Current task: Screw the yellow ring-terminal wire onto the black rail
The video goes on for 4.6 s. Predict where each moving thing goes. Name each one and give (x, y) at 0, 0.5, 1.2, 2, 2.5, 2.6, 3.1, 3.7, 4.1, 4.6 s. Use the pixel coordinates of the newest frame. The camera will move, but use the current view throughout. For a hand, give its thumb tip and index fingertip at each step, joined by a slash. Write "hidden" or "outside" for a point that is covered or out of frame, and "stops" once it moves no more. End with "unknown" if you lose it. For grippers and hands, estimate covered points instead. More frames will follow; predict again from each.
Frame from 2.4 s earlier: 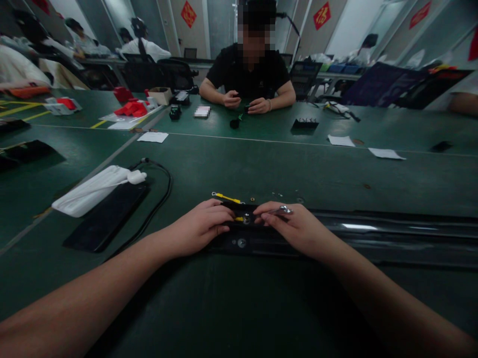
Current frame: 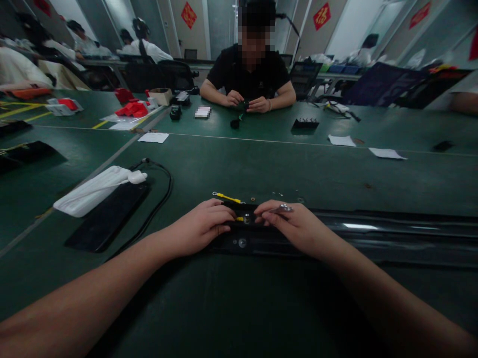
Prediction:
small silver wrench: (272, 211) (272, 211) (272, 215) (274, 210) (272, 208) (273, 208) (273, 208) (273, 208) (274, 210) (280, 200)
right hand: (266, 214)/(254, 215) (266, 215)/(255, 215) (264, 219)/(255, 220) (268, 210)/(266, 213) (268, 209)/(263, 211) (268, 209)/(264, 211) (268, 208)/(265, 210) (267, 211)/(262, 213) (267, 213)/(261, 215) (273, 198)/(270, 203)

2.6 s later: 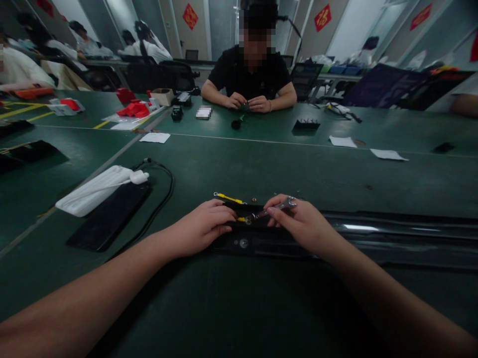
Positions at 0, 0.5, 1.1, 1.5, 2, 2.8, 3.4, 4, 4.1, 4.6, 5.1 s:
small silver wrench: (274, 209) (275, 208) (274, 209) (275, 210) (281, 201) (287, 199) (273, 210) (271, 213) stops
right hand: (269, 209)/(265, 211) (269, 208)/(267, 211) (268, 212)/(263, 213) (269, 214)/(263, 215) (274, 199)/(271, 204) (273, 195)/(275, 209) (269, 205)/(265, 211) (269, 209)/(263, 215) stops

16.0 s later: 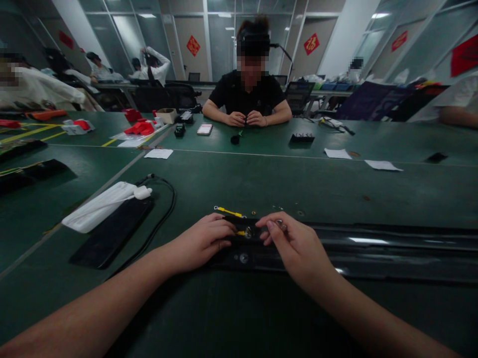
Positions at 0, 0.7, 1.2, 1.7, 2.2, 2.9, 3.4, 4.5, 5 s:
right hand: (270, 223)/(259, 225) (269, 221)/(259, 226) (269, 222)/(259, 226) (272, 219)/(262, 224) (272, 220)/(263, 223) (269, 220)/(262, 224) (268, 222)/(261, 225) (271, 214)/(262, 216) (271, 215)/(264, 218)

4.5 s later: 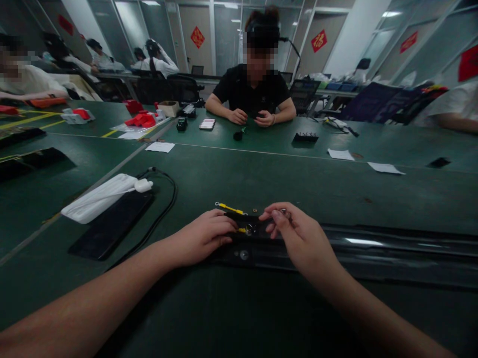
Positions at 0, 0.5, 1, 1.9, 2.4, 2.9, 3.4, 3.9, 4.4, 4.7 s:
right hand: (274, 212)/(265, 214) (274, 213)/(267, 216) (272, 216)/(263, 217) (274, 212)/(265, 215) (278, 210)/(269, 213) (276, 213)/(267, 214) (276, 214)/(268, 213) (276, 214)/(266, 213) (273, 216)/(262, 212) (266, 223)/(252, 217)

